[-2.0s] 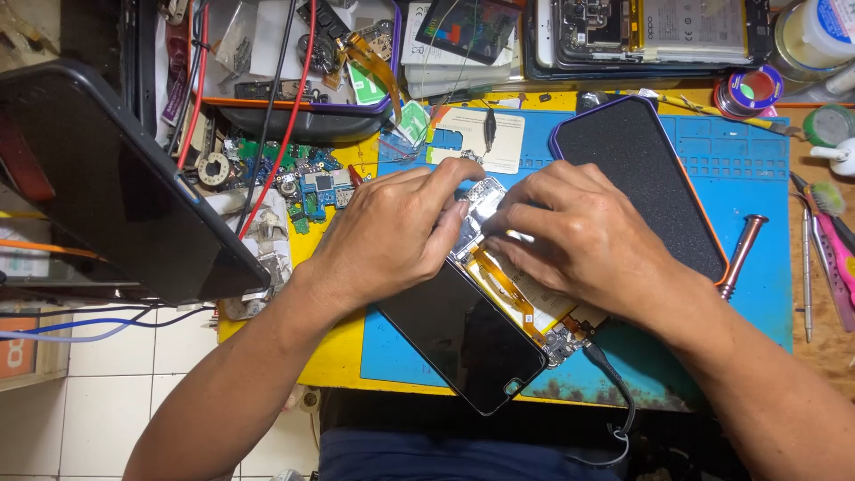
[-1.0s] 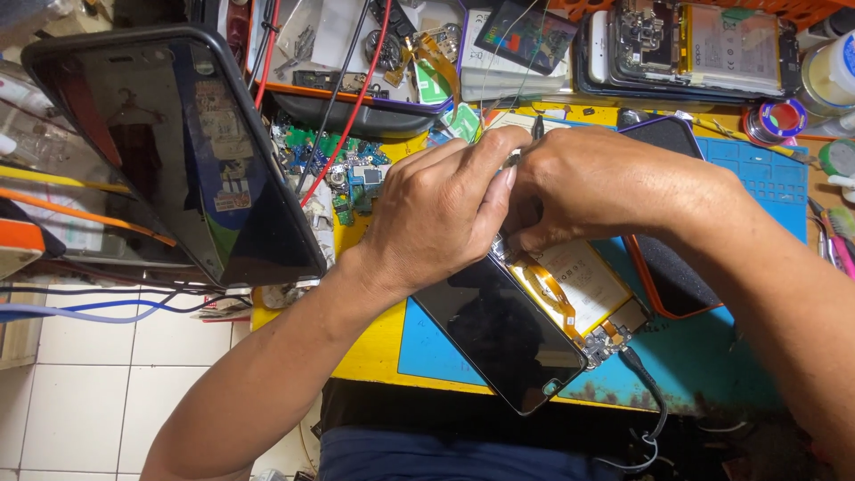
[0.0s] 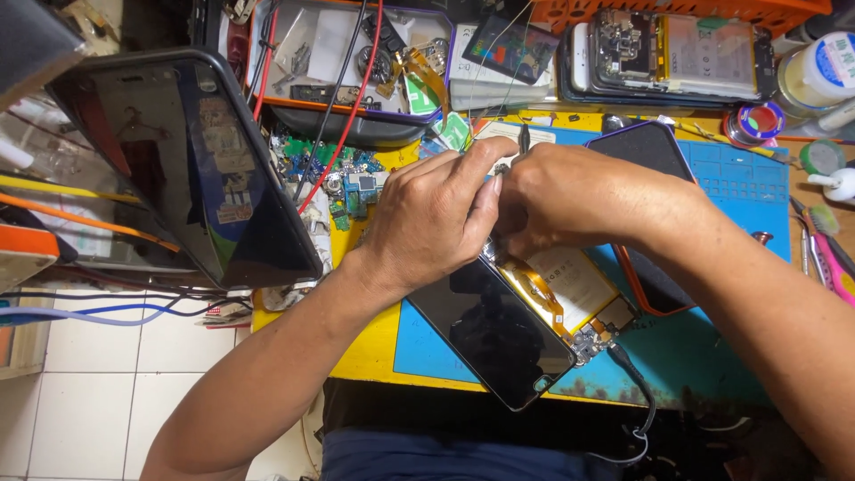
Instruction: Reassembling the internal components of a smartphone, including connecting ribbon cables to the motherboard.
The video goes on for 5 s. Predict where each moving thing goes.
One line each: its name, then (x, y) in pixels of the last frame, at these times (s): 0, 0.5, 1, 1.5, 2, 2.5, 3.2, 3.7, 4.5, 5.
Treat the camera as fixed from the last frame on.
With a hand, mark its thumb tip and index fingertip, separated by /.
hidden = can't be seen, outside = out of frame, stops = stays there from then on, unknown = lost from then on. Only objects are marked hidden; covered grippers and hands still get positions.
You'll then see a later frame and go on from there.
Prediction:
left hand: (488, 184)/(509, 153) (489, 182)/(507, 149) (488, 180)/(507, 151) (491, 184)/(513, 159) (524, 238)/(556, 191) (532, 242)/(566, 189) (535, 248)/(564, 186) (535, 243)/(565, 184) (533, 254)/(558, 214) (549, 276)/(545, 252)
right hand: (519, 251)/(530, 231) (515, 247)/(530, 233) (516, 252)/(534, 238) (525, 244)/(514, 233) (535, 225)/(534, 211) (534, 225)/(542, 204) (539, 219)/(547, 198) (538, 217)/(546, 196) (584, 326)/(584, 297) (611, 365)/(617, 337)

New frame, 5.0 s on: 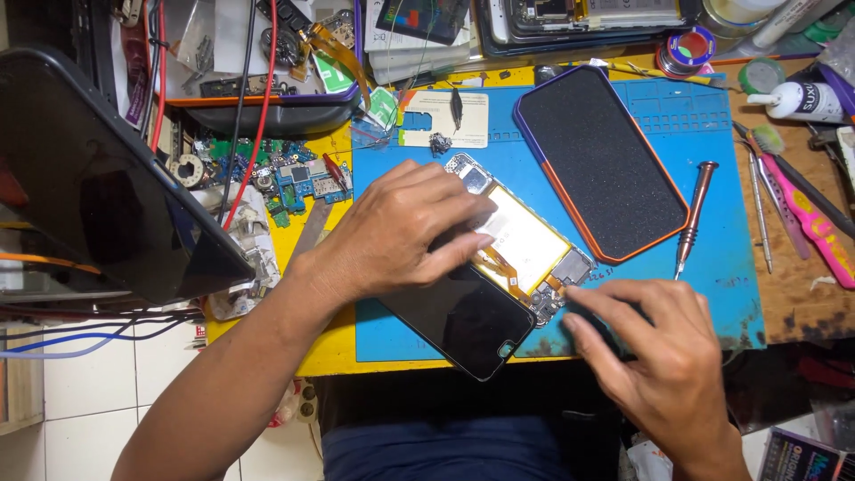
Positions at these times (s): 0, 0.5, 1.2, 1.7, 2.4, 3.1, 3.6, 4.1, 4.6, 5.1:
left hand: (490, 240)/(483, 216) (472, 206)/(479, 186) (424, 148)/(438, 109) (417, 145)/(430, 108) (423, 150)/(436, 115) (422, 150)/(437, 117) (422, 149)/(435, 119) (426, 155)/(438, 131) (452, 181)/(452, 161) (456, 187)/(459, 160)
right hand: (568, 320)/(570, 291) (573, 309)/(580, 301) (572, 314)/(580, 303) (471, 242)/(464, 230) (444, 241)/(454, 233) (451, 219)/(448, 223) (445, 235)/(443, 229) (442, 235)/(455, 223) (568, 322)/(584, 300) (577, 297)/(586, 302)

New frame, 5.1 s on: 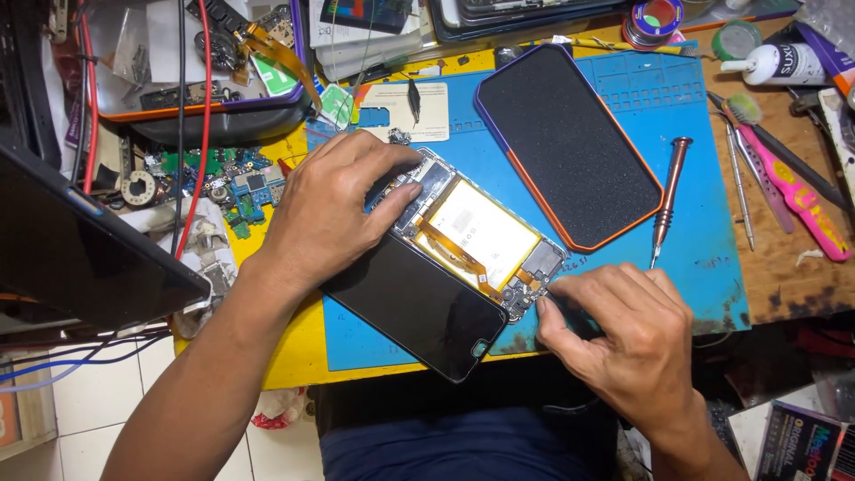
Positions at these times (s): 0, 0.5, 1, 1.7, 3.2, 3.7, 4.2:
black USB charging cable: (583, 325) (589, 333) (605, 323) (599, 333) (592, 326) (580, 329) (580, 329)
left hand: (414, 187)/(415, 158) (413, 188)/(413, 155) (413, 189)/(407, 150) (412, 185)/(408, 156) (392, 160)/(401, 134) (377, 155)/(389, 127) (375, 156)/(388, 125)
right hand: (546, 293)/(554, 299) (569, 328)/(562, 293) (569, 309)/(569, 295) (565, 309)/(567, 297) (552, 311)/(557, 301) (418, 230)/(401, 214) (412, 236)/(389, 213)

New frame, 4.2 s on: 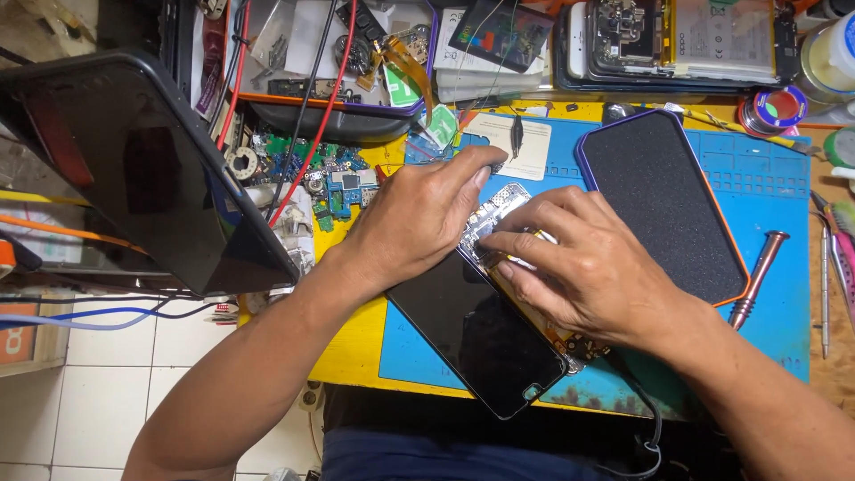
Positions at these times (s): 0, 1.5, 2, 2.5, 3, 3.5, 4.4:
right hand: (501, 270)/(482, 242) (496, 277)/(481, 254) (494, 275)/(479, 255) (490, 282)/(485, 258) (493, 276)/(483, 260) (497, 287)/(481, 262) (502, 284)/(487, 257)

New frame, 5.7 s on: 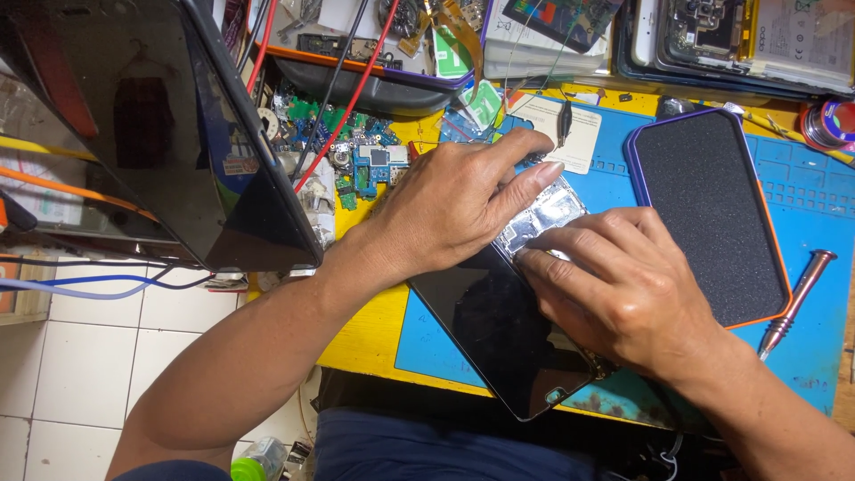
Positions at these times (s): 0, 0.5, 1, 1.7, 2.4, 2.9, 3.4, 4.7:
right hand: (532, 272)/(525, 252) (538, 282)/(521, 252) (533, 283)/(519, 257) (532, 289)/(517, 259) (531, 294)/(522, 257) (533, 291)/(528, 259) (528, 293)/(526, 260) (520, 296)/(527, 259)

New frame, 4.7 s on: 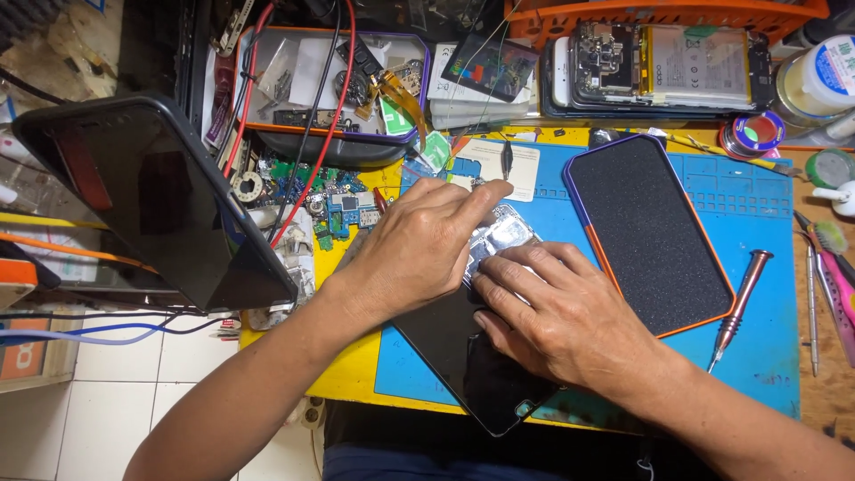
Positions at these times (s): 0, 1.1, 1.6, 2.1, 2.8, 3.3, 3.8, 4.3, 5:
left hand: (452, 233)/(506, 190) (451, 233)/(506, 200) (445, 227)/(498, 195) (434, 214)/(480, 186) (434, 223)/(483, 194) (435, 223)/(482, 195) (436, 224)/(483, 195) (436, 225)/(483, 196) (442, 232)/(493, 197)

